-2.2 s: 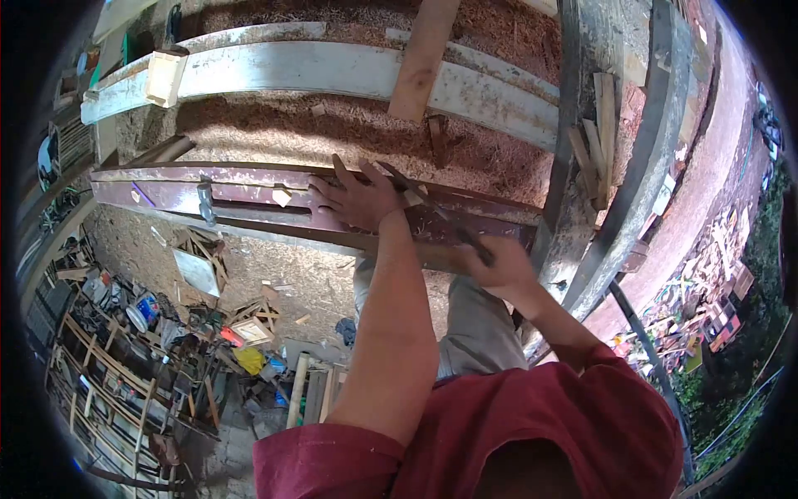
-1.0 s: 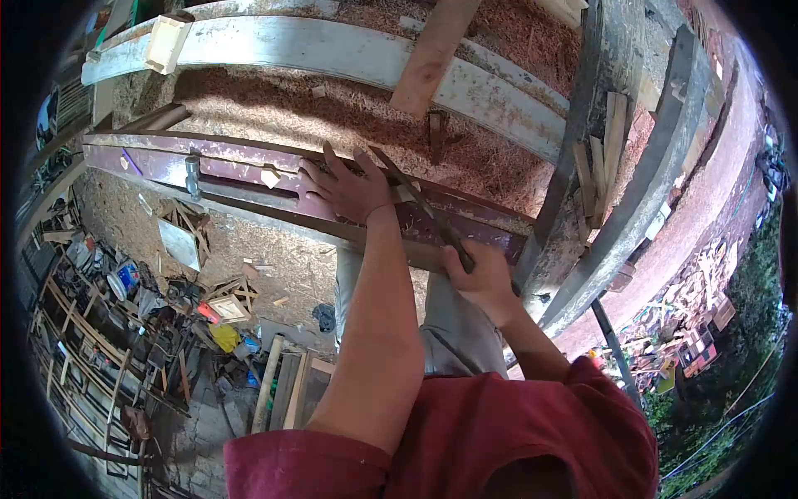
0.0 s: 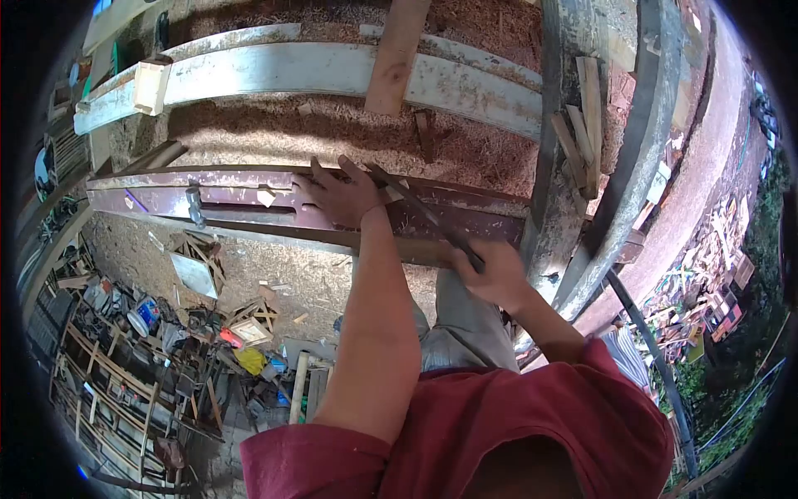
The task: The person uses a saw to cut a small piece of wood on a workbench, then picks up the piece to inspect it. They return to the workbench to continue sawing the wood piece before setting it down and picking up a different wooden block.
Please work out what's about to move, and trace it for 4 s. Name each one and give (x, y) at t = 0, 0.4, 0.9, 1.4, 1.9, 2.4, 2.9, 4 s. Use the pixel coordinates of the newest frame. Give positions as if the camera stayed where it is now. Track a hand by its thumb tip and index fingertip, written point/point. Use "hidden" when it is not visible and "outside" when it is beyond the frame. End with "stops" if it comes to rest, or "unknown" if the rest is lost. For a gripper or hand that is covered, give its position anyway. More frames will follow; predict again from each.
hand saw with black handle: (430, 216) (442, 225) (415, 203) (445, 231) (416, 204) (441, 227) (415, 204) (444, 232)
right hand: (461, 256)/(472, 264) (465, 258)/(476, 265) (444, 245)/(456, 253) (467, 266)/(475, 267) (448, 246)/(458, 249) (466, 264)/(476, 268) (445, 243)/(458, 250) (463, 265)/(476, 270)

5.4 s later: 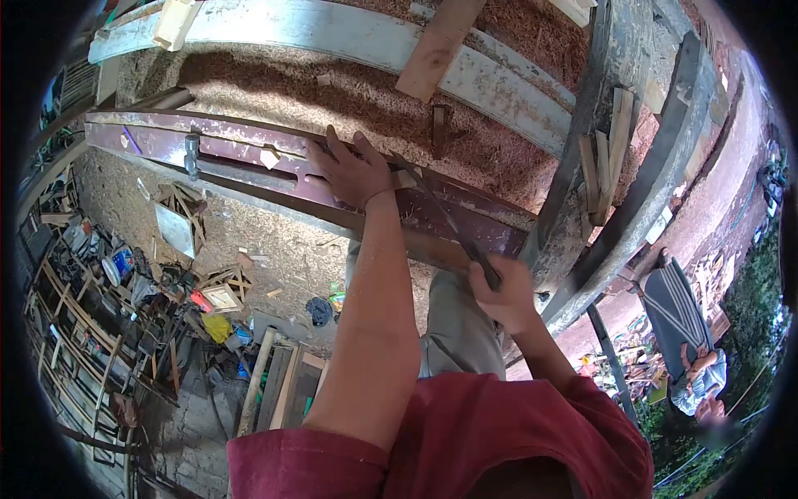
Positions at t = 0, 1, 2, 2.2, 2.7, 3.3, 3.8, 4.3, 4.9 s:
hand saw with black handle: (449, 221) (444, 216) (433, 204) (439, 209) (448, 216) (447, 219) (437, 206) (455, 231) (448, 220)
left hand: (356, 133)/(329, 129) (357, 134)/(328, 129) (350, 139)/(316, 134) (343, 142)/(308, 139) (347, 136)/(316, 132) stops
right hand: (470, 261)/(477, 263) (461, 254)/(471, 264) (451, 230)/(461, 233) (450, 231)/(457, 233) (472, 257)/(481, 264) (473, 262)/(478, 269) (461, 247)/(467, 255) (470, 268)/(481, 276) (466, 263)/(475, 264)

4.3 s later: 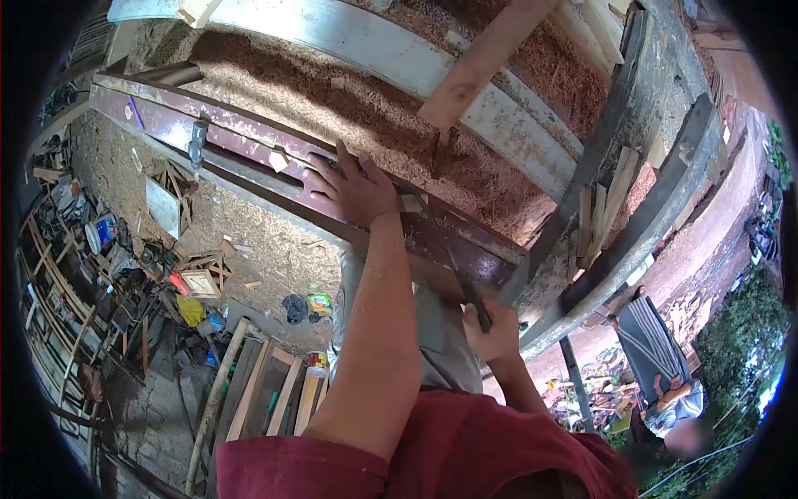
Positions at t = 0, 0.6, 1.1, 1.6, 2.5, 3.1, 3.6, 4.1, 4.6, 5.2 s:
hand saw with black handle: (454, 262) (450, 252) (435, 229) (437, 227) (433, 222) (432, 218) (445, 242) (444, 237) (437, 221) (438, 224)
right hand: (464, 299)/(472, 306) (462, 294)/(469, 296) (453, 278)/(462, 289) (457, 274)/(463, 282) (455, 277)/(459, 281) (454, 275)/(459, 280) (462, 280)/(467, 285) (459, 280)/(465, 286) (455, 262)/(462, 268) (459, 272)/(462, 276)

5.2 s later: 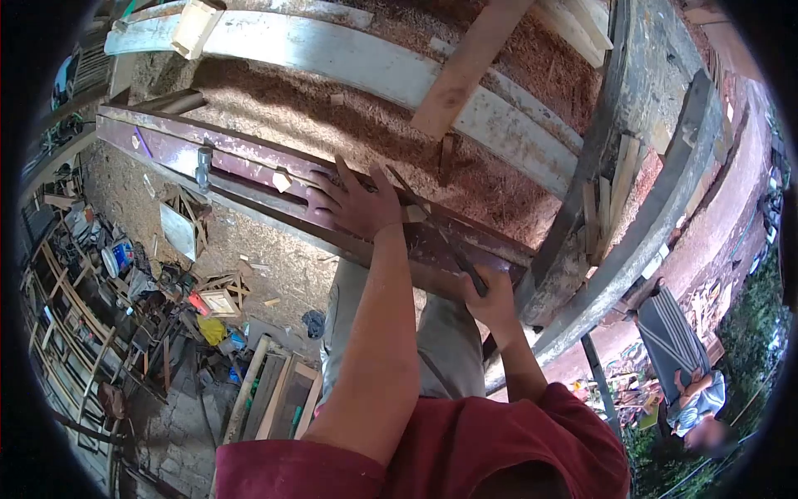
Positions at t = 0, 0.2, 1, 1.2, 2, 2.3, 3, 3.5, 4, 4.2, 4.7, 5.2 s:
hand saw with black handle: (440, 232) (445, 240) (459, 242) (467, 253) (509, 347) (463, 420) (376, 474) (365, 466) (258, 473) (241, 467) (213, 461) (232, 464)
pale wood strip with pointed end: (411, 213) (411, 213) (411, 213) (412, 214) (390, 225) (327, 337) (309, 498) (278, 484) (228, 481) (220, 475) (210, 464) (203, 421)
right hand: (465, 278)/(469, 282) (467, 285)/(473, 291) (474, 280)/(482, 290) (480, 293)/(485, 302) (517, 380)/(522, 374) (491, 441)/(504, 429) (421, 482)/(433, 472) (412, 479)/(417, 465) (301, 485)/(315, 480) (276, 480)/(289, 474) (250, 478)/(264, 471) (267, 476)/(277, 473)

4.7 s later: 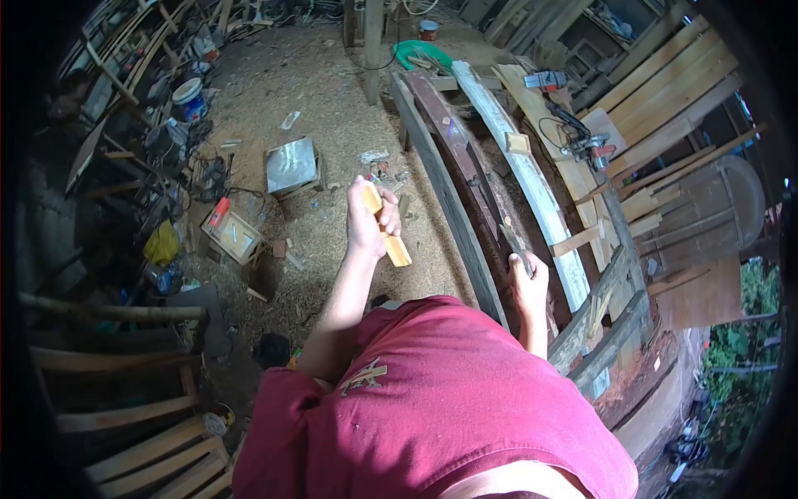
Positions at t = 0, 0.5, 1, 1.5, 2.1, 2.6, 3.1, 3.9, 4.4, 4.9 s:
hand saw with black handle: (504, 218) (525, 237) (520, 195) (478, 152) (474, 148) (478, 151) (478, 150) (475, 150) (481, 145) (479, 154)
pale wood strip with pointed end: (385, 225) (384, 217) (414, 208) (416, 144) (432, 157) (438, 154) (432, 163) (428, 168) (423, 175) (421, 172)
left hand: (352, 176)/(386, 201) (363, 190)/(375, 191) (394, 185)/(397, 190) (412, 148)/(402, 151) (427, 157)/(417, 161) (435, 154)/(424, 157) (427, 164)/(416, 167) (424, 171)/(414, 174) (420, 179)/(410, 182) (418, 176)/(409, 180)
right hand: (511, 258)/(511, 271) (526, 269)/(521, 279) (510, 229)/(519, 228) (473, 170)/(480, 167) (458, 158)/(468, 159) (456, 161)/(462, 158) (459, 163)/(465, 159) (481, 164)/(466, 154) (481, 159)/(460, 146) (471, 165)/(453, 147)

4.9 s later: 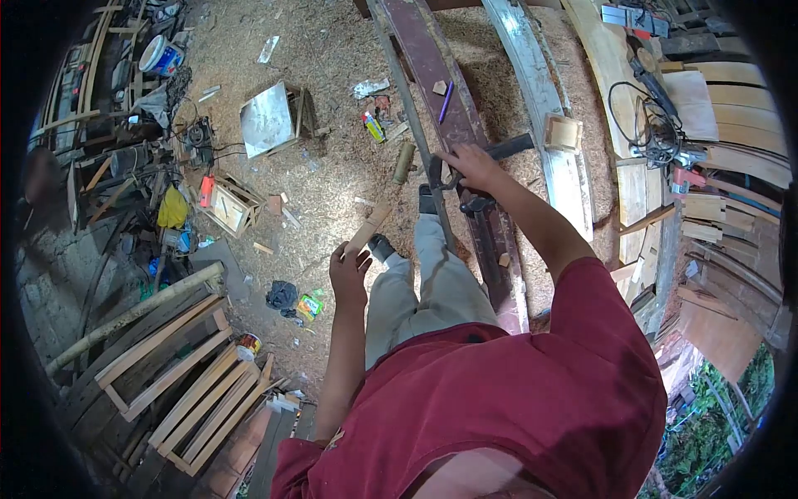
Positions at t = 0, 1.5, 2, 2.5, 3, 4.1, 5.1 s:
pale wood strip with pointed end: (365, 231) (447, 266) (358, 346) (333, 445) outside outside outside
small pentagonal wood block: (504, 259) (505, 261) (508, 261) (351, 461) outside outside outside
left hand: (354, 250)/(348, 243) (428, 233)/(431, 234) (326, 332)/(343, 323) (310, 444)/(302, 436) outside outside outside
right hand: (465, 182)/(438, 152) (502, 265)/(512, 258) (499, 261)/(507, 257) (358, 466)/(350, 469) outside outside outside

